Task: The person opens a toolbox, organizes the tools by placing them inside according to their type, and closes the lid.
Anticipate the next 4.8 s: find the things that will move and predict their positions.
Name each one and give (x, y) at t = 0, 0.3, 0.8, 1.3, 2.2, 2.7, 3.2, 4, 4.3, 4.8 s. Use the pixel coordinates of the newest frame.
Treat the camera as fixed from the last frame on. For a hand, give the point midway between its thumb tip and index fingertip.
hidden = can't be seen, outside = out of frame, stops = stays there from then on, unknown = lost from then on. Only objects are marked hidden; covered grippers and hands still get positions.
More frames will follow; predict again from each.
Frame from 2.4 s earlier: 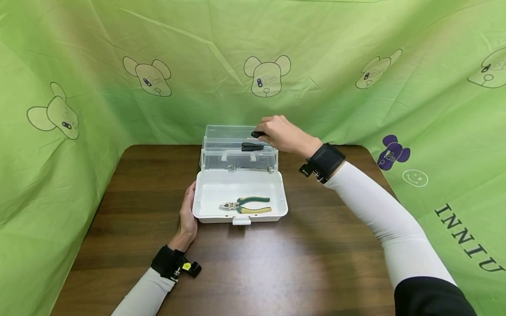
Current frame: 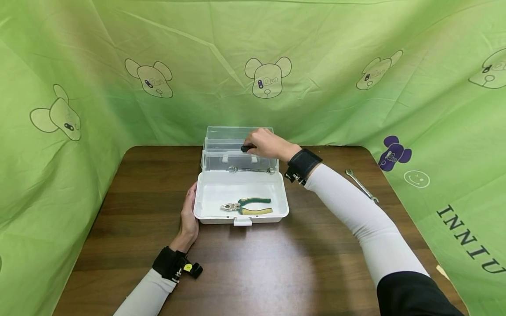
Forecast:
right hand: (251, 153) (251, 152) (255, 149) (269, 142) (322, 141) (350, 151) (366, 168) (368, 180) (368, 180) (364, 184)

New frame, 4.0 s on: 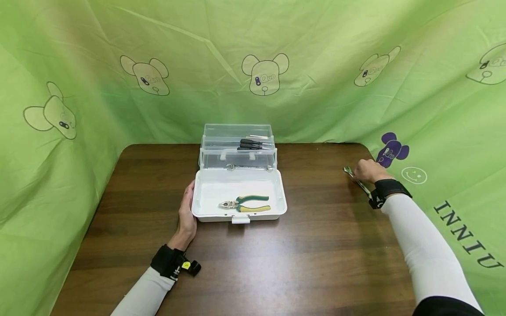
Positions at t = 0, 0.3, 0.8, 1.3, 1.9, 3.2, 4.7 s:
silver open-end wrench: (360, 183) (360, 183) (359, 181) (362, 179) (363, 177) (333, 170) (253, 164)
right hand: (366, 178) (366, 177) (362, 181) (367, 178) (370, 177) (334, 172) (258, 164)

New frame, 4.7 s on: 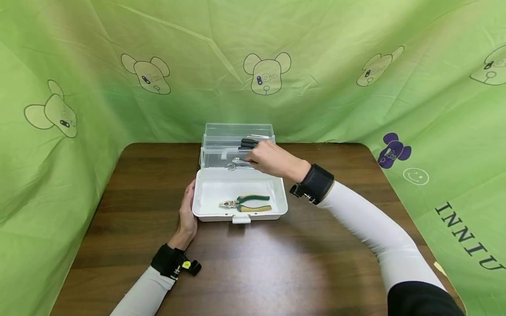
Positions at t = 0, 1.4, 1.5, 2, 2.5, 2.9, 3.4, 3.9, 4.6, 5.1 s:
silver open-end wrench: (255, 164) (250, 175) (250, 175) (255, 175) stops
right hand: (259, 164) (247, 175) (247, 174) (255, 162) (279, 140) (294, 127) (297, 131) (286, 137) (281, 135) (278, 135)

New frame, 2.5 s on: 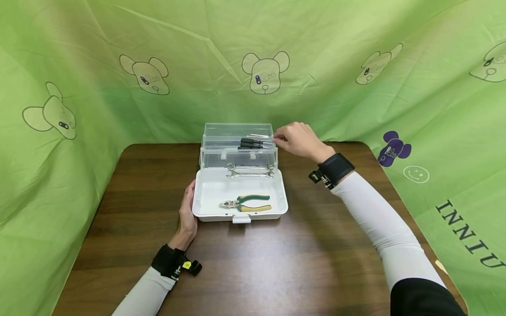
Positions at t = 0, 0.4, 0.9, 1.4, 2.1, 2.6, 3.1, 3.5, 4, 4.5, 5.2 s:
clear toolbox lid with white handle: (239, 154) (239, 154) (239, 154) (239, 154) (239, 154) (239, 153) (238, 152) (239, 150) (239, 143) (240, 139) (241, 138)
right hand: (278, 140) (294, 126) (296, 130) (285, 136) (281, 135) (278, 134) (277, 132) (280, 130) (285, 123) (288, 118) (286, 117)

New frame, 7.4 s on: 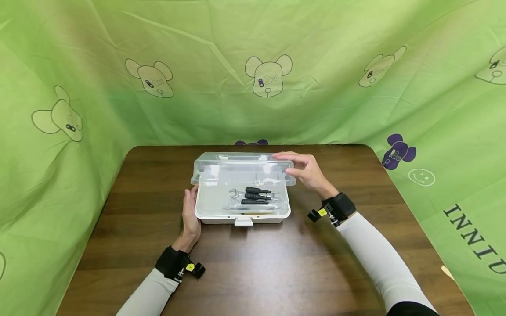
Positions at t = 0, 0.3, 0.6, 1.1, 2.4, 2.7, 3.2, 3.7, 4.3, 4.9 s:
clear toolbox lid with white handle: (244, 163) (244, 171) (244, 178) (243, 188) stops
right hand: (285, 165) (286, 177) (285, 185) (285, 201) (283, 207) (283, 219) (269, 235) (260, 228) (252, 225) (251, 219)

